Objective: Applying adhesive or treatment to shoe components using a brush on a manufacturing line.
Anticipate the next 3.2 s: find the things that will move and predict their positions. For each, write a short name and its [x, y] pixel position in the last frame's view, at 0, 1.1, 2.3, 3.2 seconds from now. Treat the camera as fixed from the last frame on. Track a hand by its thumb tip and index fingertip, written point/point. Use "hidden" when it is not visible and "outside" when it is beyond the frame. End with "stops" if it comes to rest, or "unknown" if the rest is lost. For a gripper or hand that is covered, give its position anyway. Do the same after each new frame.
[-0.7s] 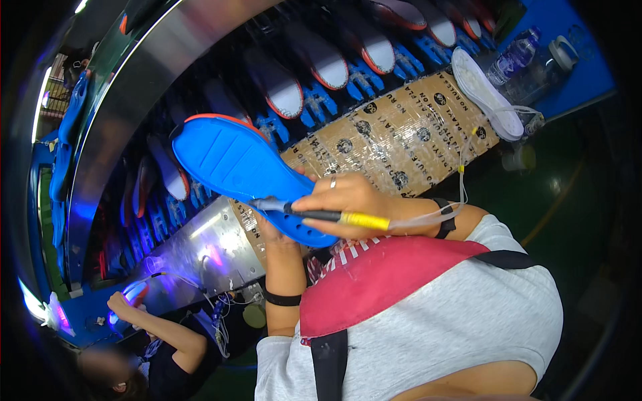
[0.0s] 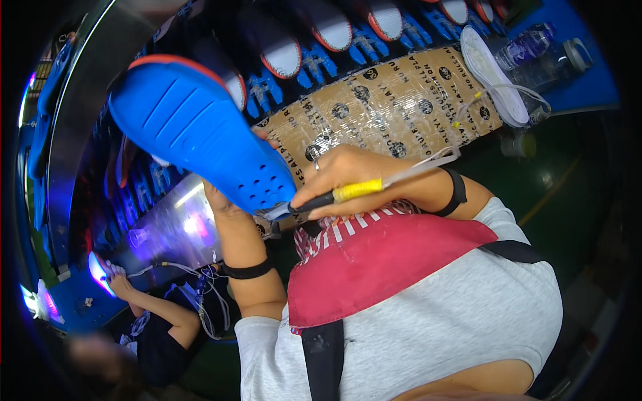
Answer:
blue shoe sole: [206, 135] [294, 158] [259, 179] [257, 141]
black and yellow glue brush with tube: [329, 197] [342, 209] [338, 153] [287, 182]
left hand: [199, 169]/[241, 126] [274, 145]/[285, 144] [237, 207]/[267, 174] [237, 191]/[255, 148]
right hand: [319, 216]/[299, 204] [329, 216]/[312, 216] [328, 167]/[318, 153] [273, 188]/[262, 168]

